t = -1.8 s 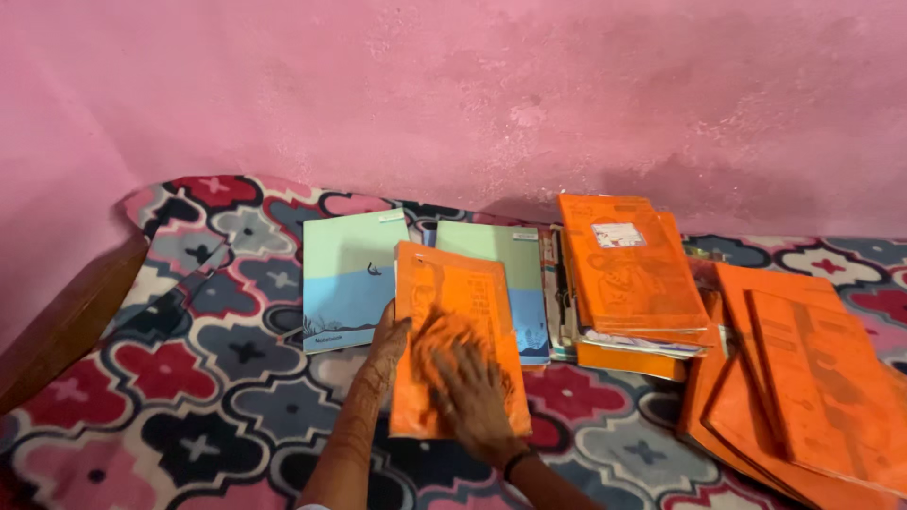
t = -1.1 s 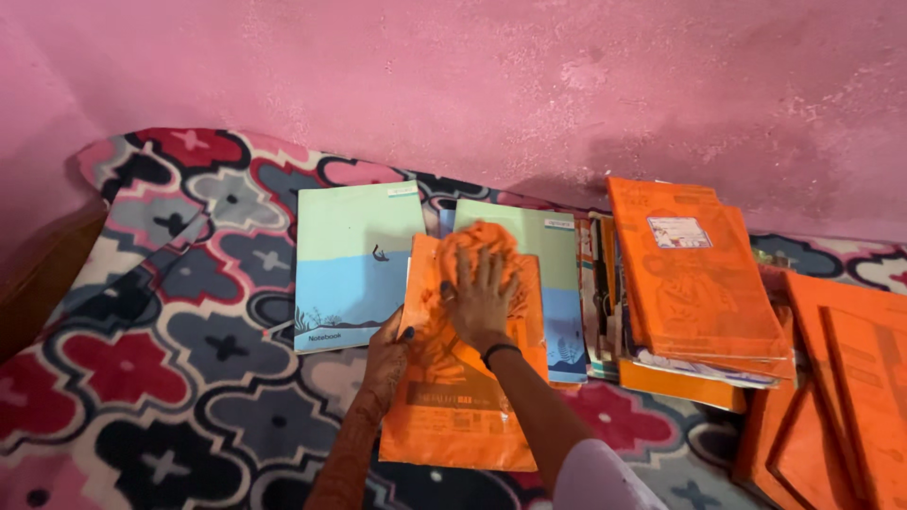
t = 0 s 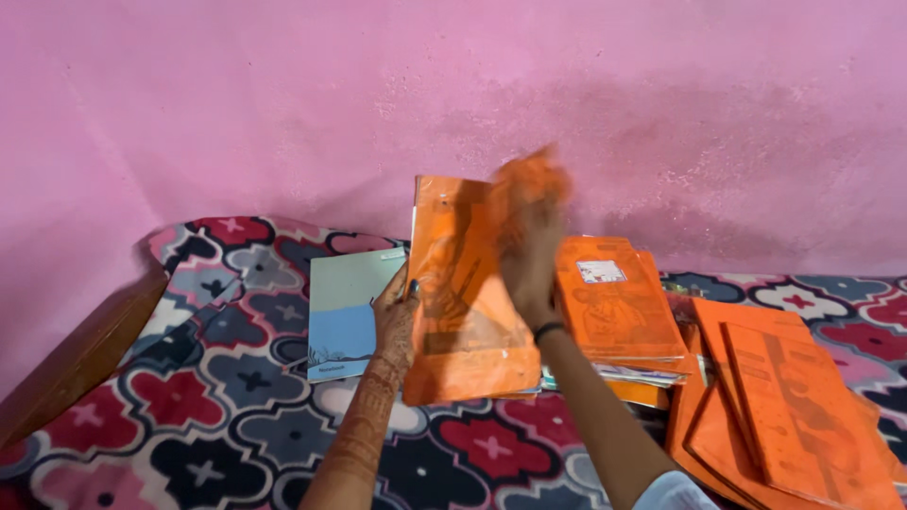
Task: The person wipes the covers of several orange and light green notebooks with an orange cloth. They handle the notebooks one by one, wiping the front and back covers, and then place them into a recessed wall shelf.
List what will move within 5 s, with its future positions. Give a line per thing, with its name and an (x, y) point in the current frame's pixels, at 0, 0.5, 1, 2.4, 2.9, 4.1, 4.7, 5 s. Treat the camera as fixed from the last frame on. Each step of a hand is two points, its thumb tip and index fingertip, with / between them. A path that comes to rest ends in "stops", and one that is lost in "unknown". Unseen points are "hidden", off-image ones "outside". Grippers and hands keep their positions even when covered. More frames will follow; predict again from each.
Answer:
orange notebook with yellow cartoon label: (468, 290) (474, 245) (502, 260) (514, 253) (495, 216) (444, 238) (430, 218) (419, 214)
orange cloth: (527, 195) (491, 248) hidden (532, 187) (485, 265) (510, 265) (523, 354) (523, 354)
left hand: (419, 294)/(413, 263) (442, 256)/(432, 230) (489, 242)/(421, 199) (473, 258)/(467, 222) (442, 243)/(434, 206) (411, 238)/(403, 218) (384, 227)/(377, 208) (373, 227)/(362, 209)
right hand: (510, 241)/(511, 203) (505, 239)/(511, 217) (553, 224)/(546, 216) (506, 249)/(502, 201) (478, 332)/(454, 291) (502, 311)/(488, 267) (488, 258)/(496, 241) (494, 254)/(491, 238)

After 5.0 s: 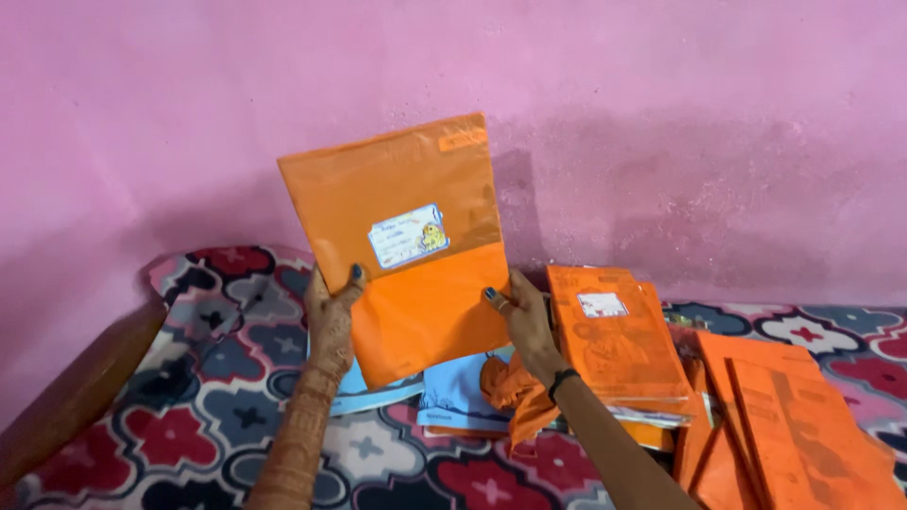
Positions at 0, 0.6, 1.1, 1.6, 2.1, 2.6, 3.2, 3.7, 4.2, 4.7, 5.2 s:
orange notebook with yellow cartoon label: (408, 252) (405, 98) outside outside outside outside outside outside outside outside outside
left hand: (360, 268)/(350, 248) (308, 32)/(287, 24) unknown
right hand: (486, 292)/(483, 275) (528, 145)/(524, 125) unknown

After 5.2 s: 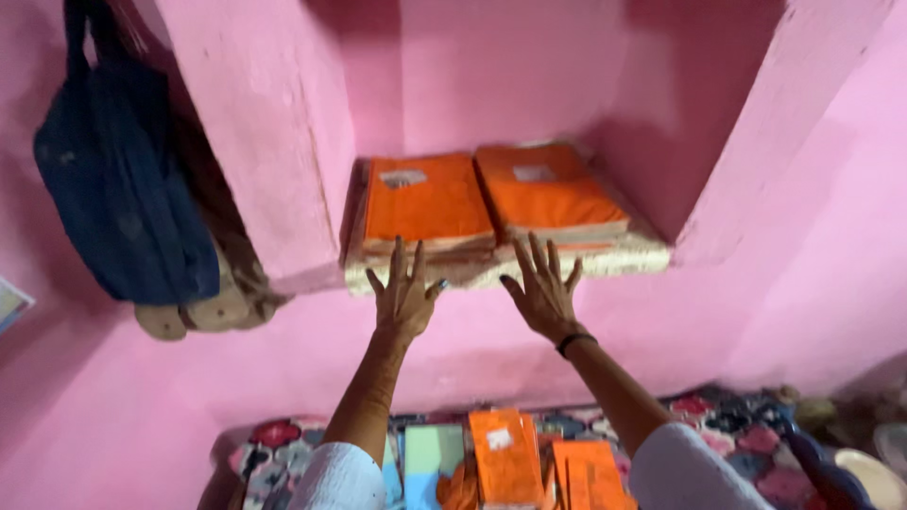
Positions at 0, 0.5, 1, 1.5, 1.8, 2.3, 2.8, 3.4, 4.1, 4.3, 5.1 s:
orange cloth: (458, 489) (458, 489) (458, 489) (458, 489) (458, 489) (458, 489) (458, 489) (458, 489) (458, 489) (458, 489) outside
orange notebook with green-and-white label: (570, 456) (570, 456) (570, 456) (570, 456) (570, 456) (570, 456) (576, 457) (563, 455) (440, 481) (426, 502) outside
left hand: (444, 282)/(418, 241) (406, 337)/(398, 314) (437, 425)/(432, 409) (480, 479)/(479, 461) (499, 483)/(495, 464) (564, 477)/(560, 462) (584, 470)/(564, 462) (555, 446)/(548, 433) (408, 485)/(399, 475) (396, 502)/(387, 493) outside
right hand: (505, 278)/(519, 237) (493, 324)/(496, 291) (504, 406)/(504, 384) (527, 467)/(537, 447) (538, 473)/(542, 456) (580, 483)/(591, 463) (590, 484)/(600, 470) (583, 465)/(597, 454) (478, 472)/(472, 462) (465, 495)/(459, 484) (470, 474)/(464, 458)

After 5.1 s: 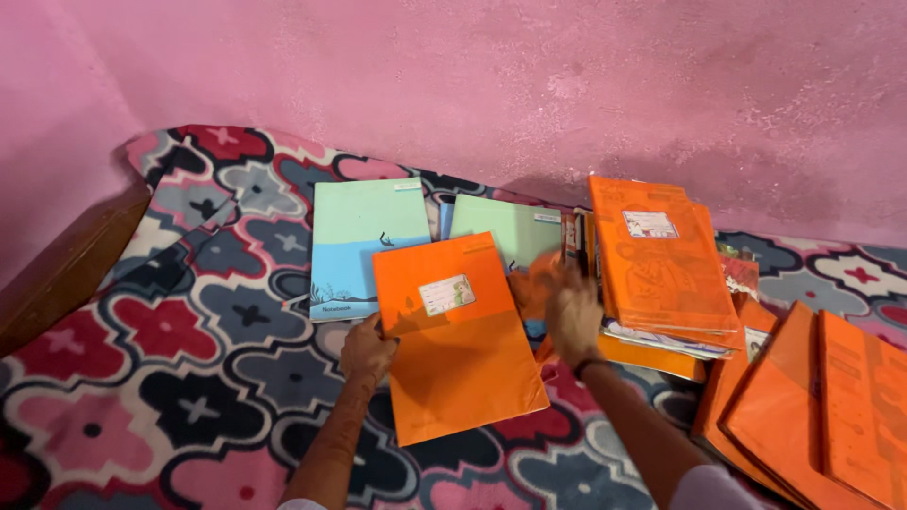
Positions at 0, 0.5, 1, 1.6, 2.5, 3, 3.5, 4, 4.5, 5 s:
orange cloth: (541, 288) (488, 269) (482, 278) (506, 234) (438, 286) (471, 340) (490, 365) (527, 330) (535, 299) (509, 277)
orange notebook with green-and-white label: (456, 337) (480, 343) (477, 339) (486, 338) (485, 352) (483, 327) (478, 307) stops
left hand: (397, 338)/(388, 312) (414, 332)/(410, 303) (410, 310)/(410, 283) (414, 307)/(417, 280) (393, 326)/(400, 318) (415, 337)/(410, 334) (410, 293)/(407, 304) (413, 299)/(410, 305) (429, 296)/(424, 312) (440, 304)/(423, 285)
right hand: (555, 293)/(551, 264) (518, 279)/(508, 258) (485, 294)/(490, 263) (483, 256)/(500, 231) (448, 326)/(446, 292) (484, 370)/(475, 353) (492, 373)/(487, 346) (506, 359)/(518, 334) (520, 333)/(546, 304) (507, 315)/(520, 282)

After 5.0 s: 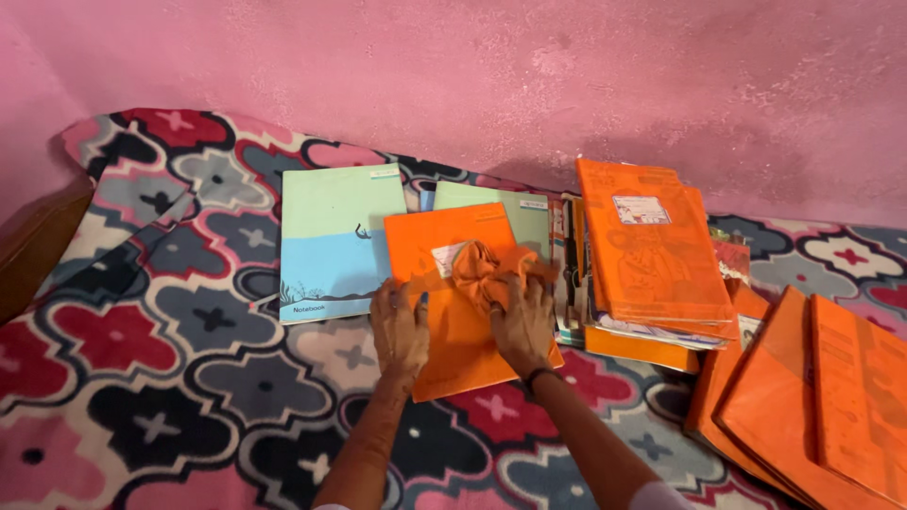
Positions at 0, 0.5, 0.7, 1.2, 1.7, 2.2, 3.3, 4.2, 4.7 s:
orange cloth: (496, 273) (534, 311) (563, 308) (542, 331) (521, 335) (534, 329) (555, 313) (460, 287) (486, 272)
orange notebook with green-and-white label: (465, 300) (468, 328) (462, 326) (451, 339) (450, 330) (451, 331) (435, 252) (457, 294) (467, 302)
left hand: (423, 301)/(406, 282) (453, 330)/(418, 298) (488, 326)/(449, 298) (485, 327)/(465, 326) (492, 335)/(483, 322) (507, 336)/(475, 313) (421, 237)/(413, 222) (406, 302)/(400, 264) (408, 308)/(407, 292)
right hand: (494, 310)/(508, 276) (547, 328)/(572, 316) (580, 336)/(571, 327) (567, 343)/(545, 335) (547, 325)/(519, 343) (546, 344)/(527, 339) (557, 328)/(558, 307) (457, 332)/(466, 291) (494, 301)/(478, 278)

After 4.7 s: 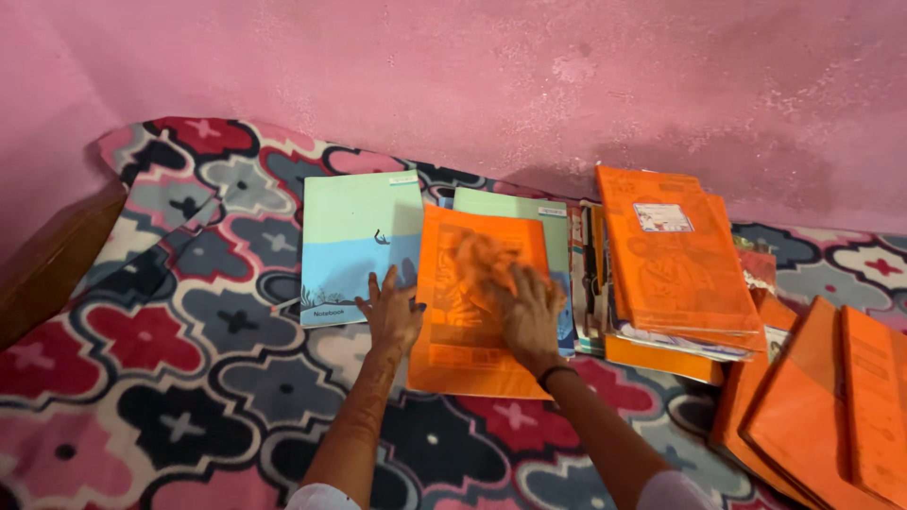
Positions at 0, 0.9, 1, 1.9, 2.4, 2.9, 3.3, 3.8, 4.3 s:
orange cloth: (499, 273) (528, 223) (483, 210) (538, 236) (542, 272) (529, 309) (485, 352) (488, 334) (523, 302)
left hand: (420, 310)/(419, 293) (425, 319)/(427, 289) (424, 323)/(428, 287) (428, 319)/(427, 291) (408, 317)/(401, 293) (398, 324)/(396, 299) (401, 326)/(395, 304) (403, 321)/(399, 303) (419, 312)/(415, 311)
right hand: (506, 302)/(490, 279) (500, 246)/(510, 218) (467, 248)/(471, 219) (512, 265)/(523, 231) (517, 317)/(518, 278) (516, 362)/(509, 323) (499, 411)/(488, 365) (504, 401)/(490, 355) (500, 351)/(505, 318)

